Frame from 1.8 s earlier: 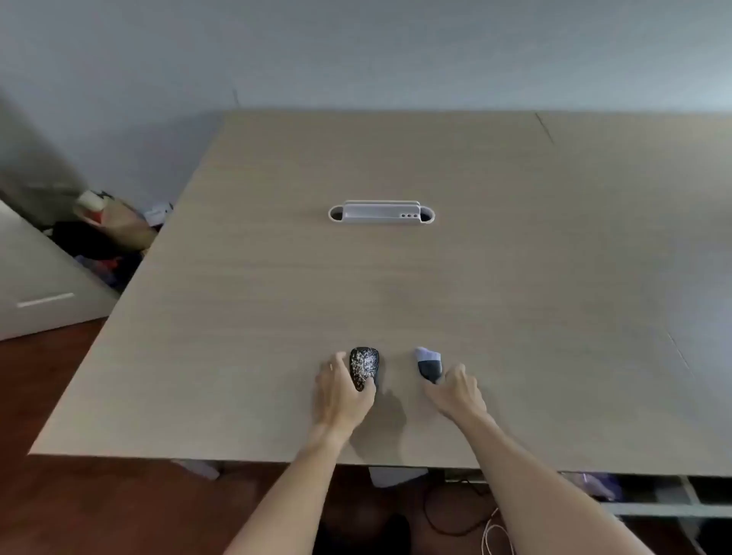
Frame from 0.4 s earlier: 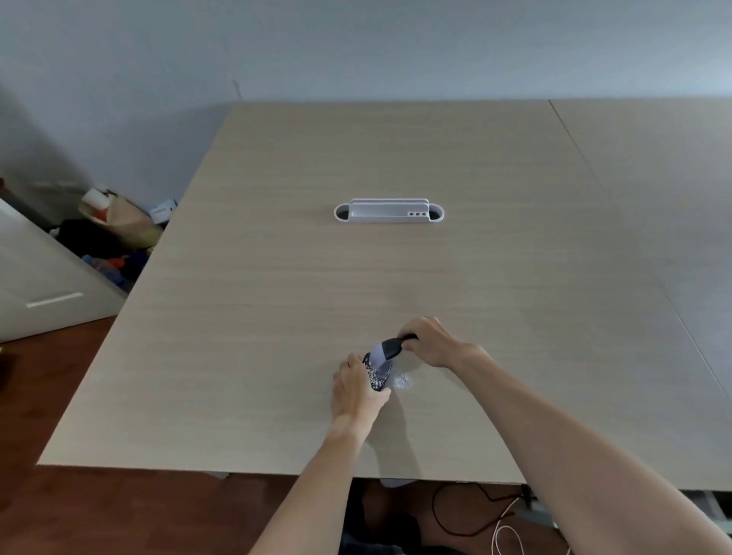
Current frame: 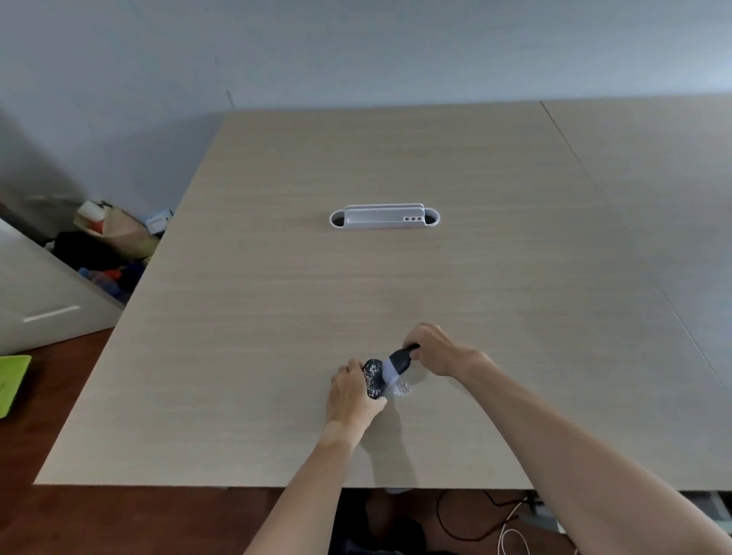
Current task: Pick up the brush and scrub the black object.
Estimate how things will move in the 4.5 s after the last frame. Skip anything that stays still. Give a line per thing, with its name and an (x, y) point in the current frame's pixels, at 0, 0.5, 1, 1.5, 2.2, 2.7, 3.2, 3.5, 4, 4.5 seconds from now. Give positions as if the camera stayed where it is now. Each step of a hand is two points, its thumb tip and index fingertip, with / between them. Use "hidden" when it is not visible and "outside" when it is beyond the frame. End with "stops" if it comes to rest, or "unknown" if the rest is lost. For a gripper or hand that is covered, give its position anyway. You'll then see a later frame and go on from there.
small black-handled brush with pale bristles: (399, 362) (387, 356) (388, 367) (398, 362) (379, 369) (399, 362) (390, 355) (409, 360) (399, 363) (400, 373)
right hand: (417, 355)/(414, 365) (412, 344)/(406, 352) (412, 354)/(404, 362) (417, 344)/(405, 345) (401, 355)/(393, 362) (419, 356)/(411, 353) (411, 349)/(404, 350) (425, 351)/(417, 344) (420, 359)/(408, 355) (418, 367)/(412, 365)

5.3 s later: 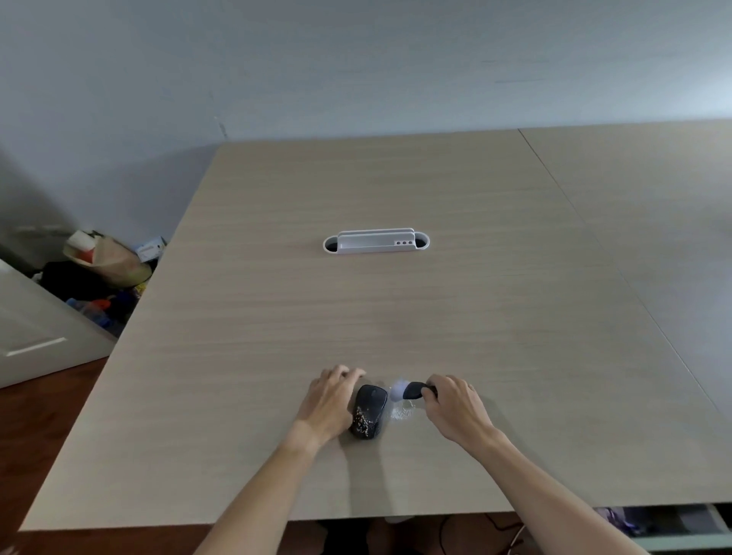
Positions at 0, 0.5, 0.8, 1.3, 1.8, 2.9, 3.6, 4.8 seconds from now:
small black-handled brush with pale bristles: (413, 390) (400, 411) (387, 402) (392, 402) (387, 393) (379, 386) (390, 388) (408, 404)
left hand: (338, 403)/(362, 369) (343, 405)/(378, 389) (351, 422)/(363, 395) (364, 422)/(356, 403) (371, 430)/(353, 402) (365, 428)/(355, 397) (365, 435)/(360, 393) (353, 419)/(363, 402)
right hand: (429, 386)/(432, 395) (414, 407)/(426, 422) (404, 402)/(405, 410) (408, 392)/(404, 394) (406, 394)/(407, 397) (402, 384)/(403, 389) (406, 379)/(404, 383) (423, 399)/(425, 396)

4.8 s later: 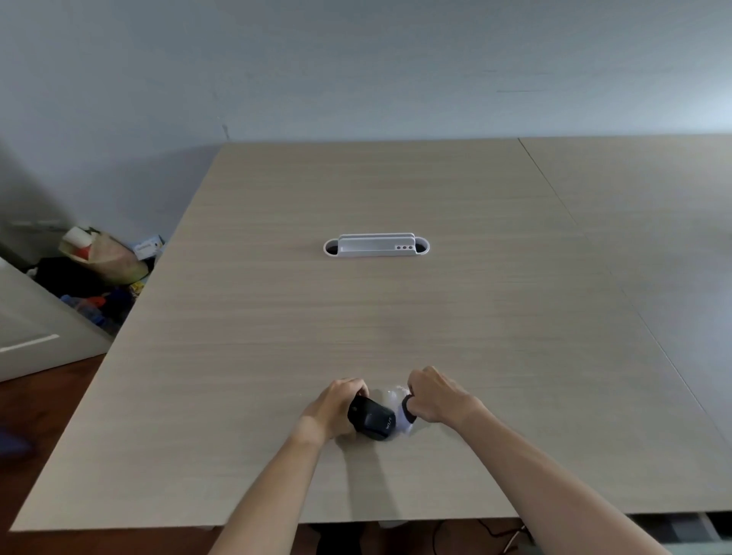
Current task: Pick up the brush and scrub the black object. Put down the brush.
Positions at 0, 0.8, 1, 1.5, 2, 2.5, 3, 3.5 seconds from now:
small black-handled brush with pale bristles: (407, 409) (395, 402) (380, 406) (404, 409) (393, 420) (447, 387) (439, 416) (430, 416)
left hand: (352, 423)/(362, 406) (347, 423)/(362, 375) (342, 417)/(361, 397) (358, 419)/(365, 403) (348, 416)/(366, 400) (336, 403)/(371, 395) (345, 405)/(380, 399) (349, 408)/(380, 398)
right hand: (422, 404)/(425, 401) (405, 390)/(405, 389) (405, 397)/(402, 401) (418, 405)/(422, 410) (417, 421)/(423, 425) (461, 400)/(457, 401) (448, 429)/(451, 438) (435, 433)/(440, 437)

